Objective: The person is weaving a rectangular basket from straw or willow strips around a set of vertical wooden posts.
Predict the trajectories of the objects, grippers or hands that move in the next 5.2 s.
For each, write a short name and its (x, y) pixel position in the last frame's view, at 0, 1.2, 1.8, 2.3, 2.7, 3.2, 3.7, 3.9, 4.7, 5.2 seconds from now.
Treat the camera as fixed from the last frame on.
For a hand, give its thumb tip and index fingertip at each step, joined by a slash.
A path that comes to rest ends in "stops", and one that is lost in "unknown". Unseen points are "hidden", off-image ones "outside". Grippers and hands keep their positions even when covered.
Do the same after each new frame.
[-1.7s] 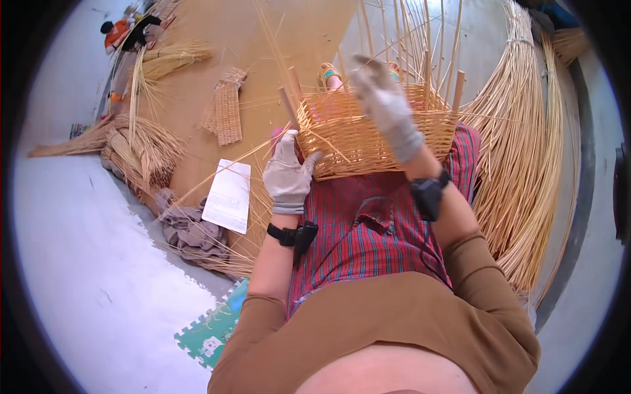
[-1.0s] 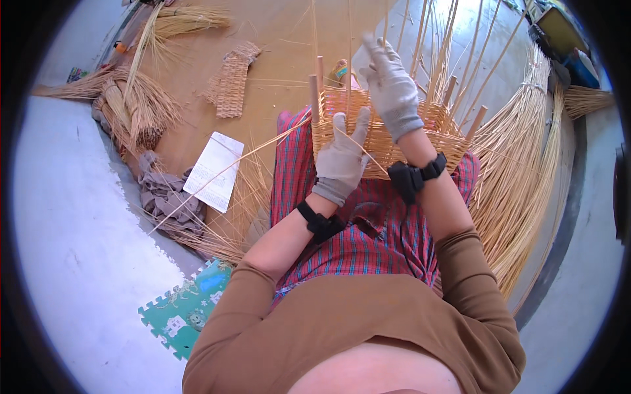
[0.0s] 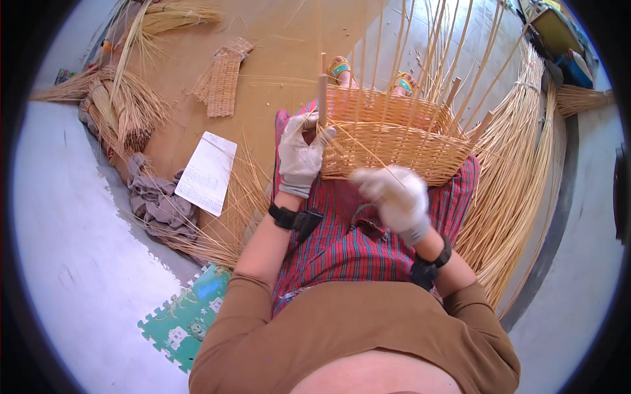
rectangular wicker basket with upright stakes: (392, 138) (392, 142) (369, 130) (344, 123) (369, 134) (383, 138) (389, 139) (385, 142) (359, 128) (383, 136)
red-handled pruning shears: hidden hidden hidden hidden hidden (485, 228) (464, 216) (466, 193) (367, 134) (395, 115)
left hand: (331, 134)/(317, 116) (314, 119)/(317, 113) (293, 123)/(294, 102) (275, 128)/(268, 120) (286, 126)/(290, 116) (314, 141)/(299, 117) (320, 156)/(313, 133) (349, 160)/(348, 136) (406, 160)/(406, 148) (368, 152)/(367, 144)
right hand: (366, 193)/(359, 180) (339, 136)/(356, 107) (382, 161)/(379, 147) (411, 239)/(411, 231) (395, 249)/(395, 247) (493, 237)/(490, 233) (446, 233)/(467, 202) (457, 209)/(474, 171) (382, 149)/(379, 122) (411, 130)/(404, 101)

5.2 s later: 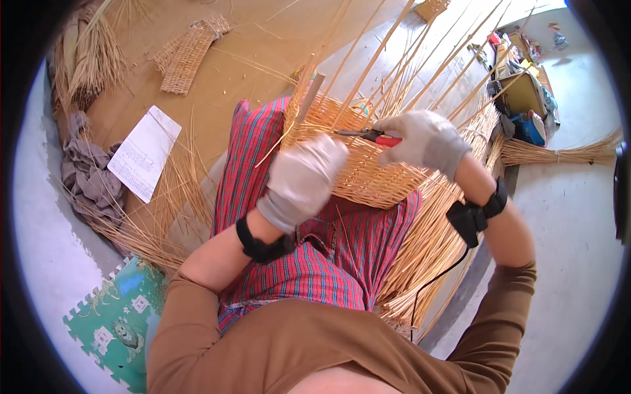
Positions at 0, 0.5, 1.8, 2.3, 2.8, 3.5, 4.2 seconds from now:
red-handled pruning shears: (371, 135) (392, 140) (430, 159) (407, 143) (424, 153) (443, 165) (460, 166)
left hand: (337, 164)/(337, 157) (328, 143)/(340, 124) (336, 137)/(341, 132) (412, 219)/(427, 193) (417, 223)/(421, 213) (401, 159)/(397, 157) (398, 165)/(398, 159)
right hand: (385, 153)/(381, 124) (407, 163)/(404, 132) (446, 179)/(434, 149) (430, 145)/(414, 128) (441, 149)/(433, 138) (459, 169)/(452, 148) (458, 175)/(464, 160)

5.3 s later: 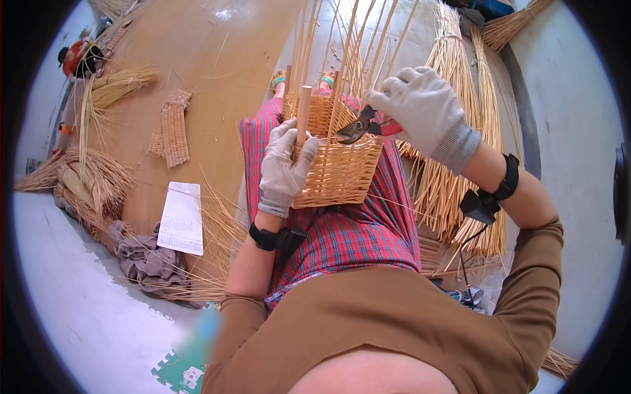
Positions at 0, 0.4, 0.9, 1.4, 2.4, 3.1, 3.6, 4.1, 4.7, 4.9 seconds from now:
rectangular wicker basket with upright stakes: (330, 153) (328, 153) (327, 151) (323, 145) (296, 150) (292, 143) (320, 119) (317, 122) (313, 120) (319, 125)
red-handled pruning shears: (368, 125) (389, 125) (402, 125) (390, 118) (394, 115) (397, 121) (420, 127) (413, 123) (405, 121) (406, 131)
left hand: (315, 143)/(308, 136) (315, 144)/(306, 137) (313, 145)/(302, 131) (346, 147)/(353, 133) (313, 186)/(298, 159) (291, 176)/(277, 154) (272, 132)/(264, 114) (271, 137)/(254, 122) (265, 137)/(246, 124) (253, 137)/(253, 128)
right hand: (392, 125)/(380, 100) (411, 115)/(403, 99) (421, 118)/(412, 101) (407, 102)/(393, 93) (383, 126)/(374, 120) (387, 127)/(383, 130) (405, 134)/(403, 125) (397, 123)/(393, 124) (389, 124)/(387, 125) (389, 128)/(388, 130)

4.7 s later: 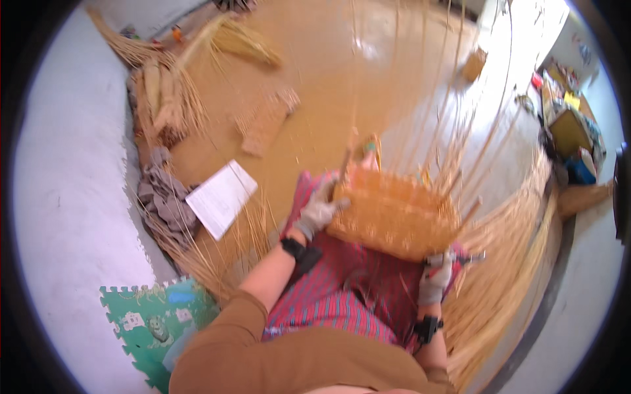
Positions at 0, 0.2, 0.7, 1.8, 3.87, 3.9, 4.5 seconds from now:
red-handled pruning shears: (459, 259) (454, 265) (452, 258) (410, 229) (490, 219) (490, 219) (473, 220)
left hand: (349, 202)/(340, 178) (340, 196)/(344, 186) (346, 200)/(345, 179) (351, 202)/(343, 172) (415, 227)/(426, 214) (429, 229)/(441, 218) (441, 215)/(441, 214)
right hand: (446, 254)/(444, 254) (443, 255)/(441, 256) (434, 251)/(441, 246) (414, 244)/(426, 214) (501, 215)/(498, 209) (505, 215)/(502, 208) (488, 221)/(486, 213)

